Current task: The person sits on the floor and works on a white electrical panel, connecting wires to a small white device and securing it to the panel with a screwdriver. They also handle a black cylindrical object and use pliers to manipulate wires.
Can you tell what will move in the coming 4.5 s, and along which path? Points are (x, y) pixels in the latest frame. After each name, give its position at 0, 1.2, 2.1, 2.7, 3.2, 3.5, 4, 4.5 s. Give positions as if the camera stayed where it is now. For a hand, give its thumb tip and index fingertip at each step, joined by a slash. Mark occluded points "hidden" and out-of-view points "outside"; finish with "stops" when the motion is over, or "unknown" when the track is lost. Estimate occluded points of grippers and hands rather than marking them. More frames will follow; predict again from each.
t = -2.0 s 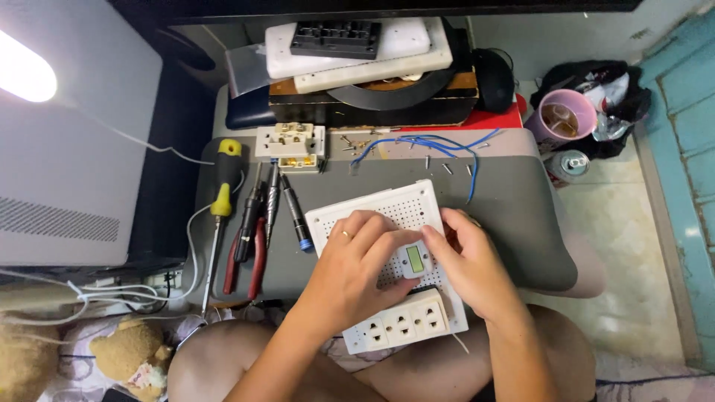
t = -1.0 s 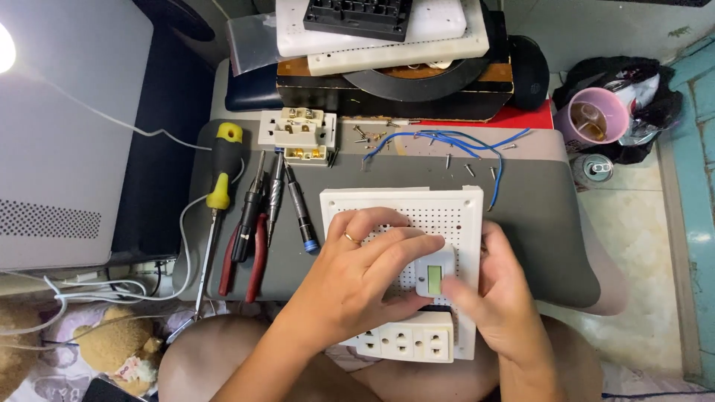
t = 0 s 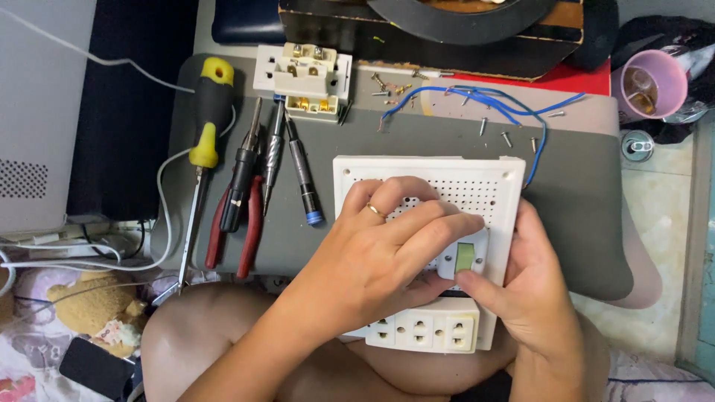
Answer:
white perforated electrical panel with sockets: (422, 252) (433, 251) outside (656, 252) (559, 240) (528, 239) (498, 232) (453, 225)
small white switch with green rocker: (464, 255) (473, 255) outside outside (604, 239) (569, 251) (545, 236) (495, 233)
left hand: (447, 265)/(470, 222) (459, 267)/(471, 222) (393, 115)/(404, 106) (321, 68)/(333, 62) (345, 95)/(334, 100) (331, 105)/(328, 112) (328, 121)/(321, 121) (467, 315)/(504, 273)
right hand: (459, 273)/(485, 192) (468, 275)/(495, 190) outside outside (592, 266)/(656, 190) (560, 283)/(621, 191) (542, 266)/(576, 179) (485, 264)/(517, 175)

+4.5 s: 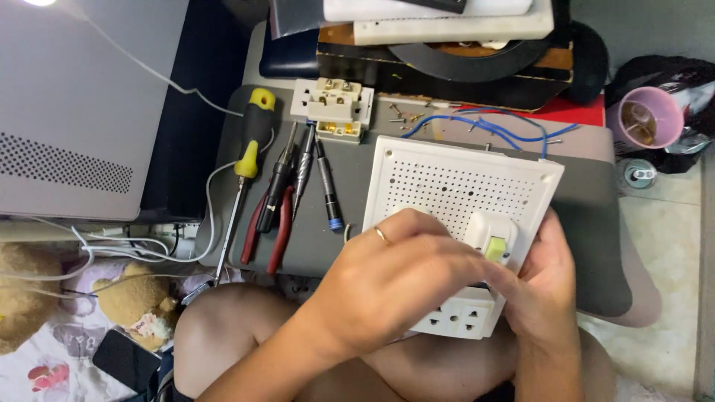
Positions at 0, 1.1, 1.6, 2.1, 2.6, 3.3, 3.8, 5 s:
white perforated electrical panel with sockets: (456, 232) (462, 225) (461, 227) (461, 227) (461, 225) (461, 225) (462, 225) (470, 234)
small white switch with green rocker: (493, 240) (493, 238) (489, 243) (489, 243) (490, 241) (490, 241) (489, 242) (494, 260)
left hand: (454, 279)/(487, 257) (468, 261)/(478, 252) (472, 249)/(468, 243) (458, 239)/(462, 249) (467, 244)/(456, 249) (467, 255)/(445, 256) (454, 247)/(441, 253) (465, 264)/(464, 271)
right hand: (482, 264)/(514, 192) (481, 268)/(526, 194) (479, 268)/(528, 198) (479, 270)/(527, 199) (478, 272)/(526, 196) (480, 271)/(526, 197) (479, 273)/(527, 196) (480, 293)/(544, 215)

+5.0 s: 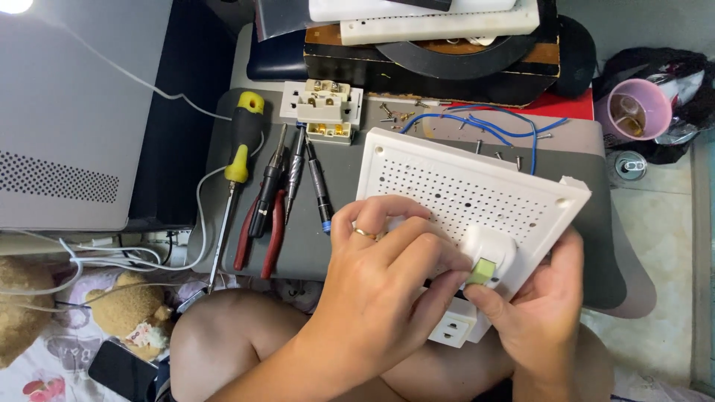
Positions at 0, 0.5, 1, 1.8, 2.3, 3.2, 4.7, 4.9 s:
white perforated electrical panel with sockets: (464, 232) (467, 232) (463, 233) (449, 241) (451, 241) (458, 234) (434, 250) (434, 250)
small white switch with green rocker: (488, 258) (489, 255) (487, 253) (475, 256) (476, 253) (496, 237) (462, 243) (461, 243)
slim black screwdriver with blue cap: (318, 186) (318, 186) (318, 186) (318, 186) (318, 186) (312, 156) (408, 261) (413, 274)
left hand: (458, 263)/(457, 270) (449, 267)/(449, 271) (450, 262)/(445, 270) (445, 262)/(464, 236) (451, 262)/(461, 233) (326, 202)/(313, 197) (385, 275)/(368, 254) (390, 290)/(390, 269)
right hand: (475, 291)/(536, 211) (479, 288)/(537, 207) (480, 285)/(536, 205) (478, 286)/(522, 206) (474, 278)/(521, 204) (495, 255)/(531, 195) (461, 261)/(493, 207) (462, 260)/(492, 208)

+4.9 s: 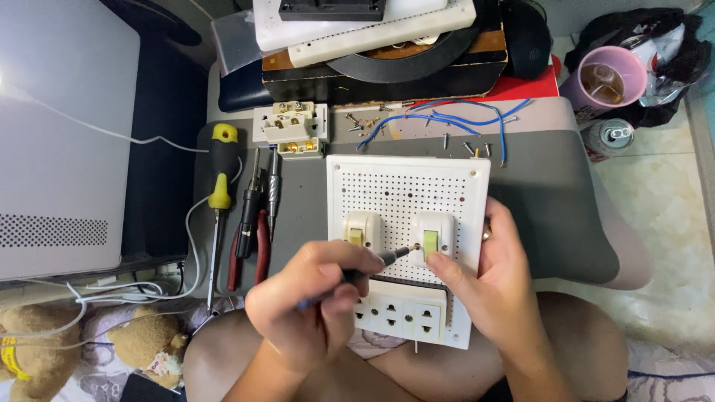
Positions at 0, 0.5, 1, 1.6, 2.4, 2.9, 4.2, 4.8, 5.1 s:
white perforated electrical panel with sockets: (408, 248) (409, 250) (415, 249) (418, 247) (453, 231) (548, 202) (513, 204) stops
small white switch with green rocker: (432, 238) (434, 239) (438, 239) (443, 238) (473, 262) (537, 266) (501, 252) stops
slim black screwdriver with blue cap: (355, 275) (380, 287) (383, 289) (382, 294) (390, 322) (418, 298) (396, 277) (384, 283) (389, 281)
small metal screw: (416, 247) (420, 249) (427, 249) (427, 248) (449, 275) (505, 269) (454, 251) (447, 254) (447, 254)
left hand: (339, 293)/(330, 273) (377, 329)/(359, 326) (373, 342)/(360, 342) (355, 355)/(354, 344) (344, 389)/(350, 373) (422, 303)/(380, 303) (401, 291)/(382, 289) (403, 298)/(387, 264) (400, 295)/(377, 284)
right hand: (433, 253)/(460, 199) (432, 256)/(464, 198) (436, 257)/(470, 199) (441, 256)/(476, 198) (464, 289)/(540, 219) (514, 283)/(674, 286) (485, 273)/(619, 276) (486, 273)/(618, 280) (483, 274)/(612, 281)

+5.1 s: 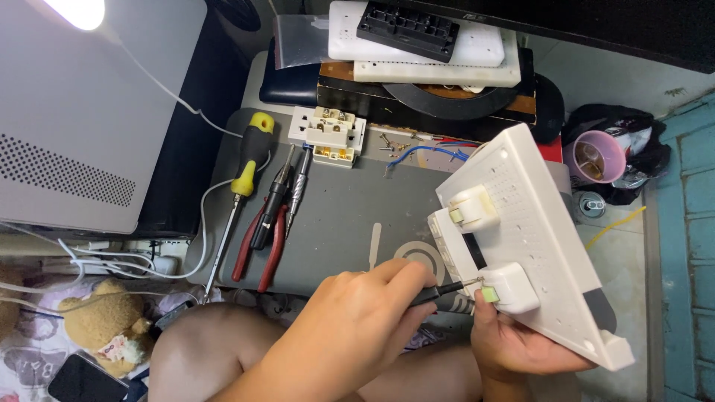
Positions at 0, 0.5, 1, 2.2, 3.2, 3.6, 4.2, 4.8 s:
small white switch with green rocker: (507, 288) (503, 286) (505, 285) (506, 289) (503, 285) (506, 287) (507, 288) (525, 297)
slim black screwdriver with blue cap: (425, 295) (429, 289) (429, 289) (439, 290) (441, 285) (454, 283) (463, 281) (468, 329)
left hand: (426, 311)/(410, 296) (428, 304)/(418, 292) (431, 306)/(438, 282) (440, 303)/(444, 277) (436, 297)/(438, 280) (438, 292)/(447, 278) (427, 289)/(451, 277) (458, 307)/(483, 293)
right hand: (488, 305)/(605, 328) (484, 303)/(604, 322) (489, 299)/(612, 312) (493, 303)/(613, 331) (488, 301)/(610, 321) (492, 301)/(615, 326) (498, 302)/(615, 324) (502, 305)/(615, 279)

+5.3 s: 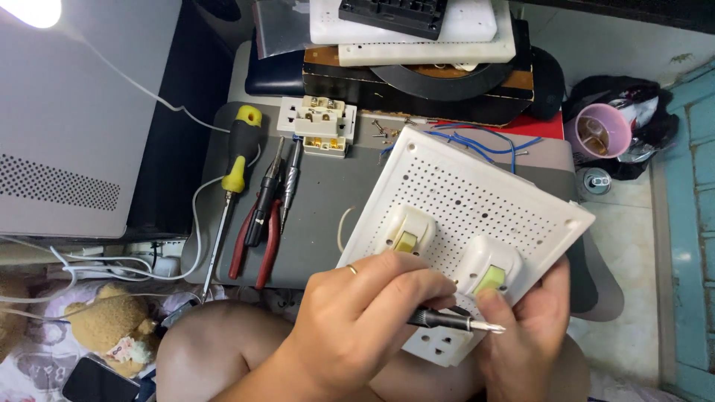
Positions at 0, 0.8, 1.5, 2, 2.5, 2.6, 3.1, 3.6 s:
white perforated electrical panel with sockets: (460, 240) (449, 254) (442, 258) (436, 262) stops
small white switch with green rocker: (490, 270) (490, 287) (487, 289) (480, 288) (474, 285) stops
slim black screwdriver with blue cap: (438, 319) (453, 344) (457, 353) (459, 356) (457, 346) (457, 346) (471, 346) (462, 339)
left hand: (427, 296)/(443, 288) (479, 351)/(455, 286) (445, 323)/(446, 284) (472, 340)/(448, 311) (436, 317)/(443, 309) (433, 315)/(439, 308) (444, 304)/(449, 298) (463, 334)/(460, 285)
right hand: (480, 288)/(533, 222) (488, 314)/(523, 226) (480, 319)/(517, 225) (473, 318)/(502, 226) (473, 315)/(496, 222) (473, 313)/(495, 223) (476, 311)/(496, 221) (469, 312)/(488, 222)

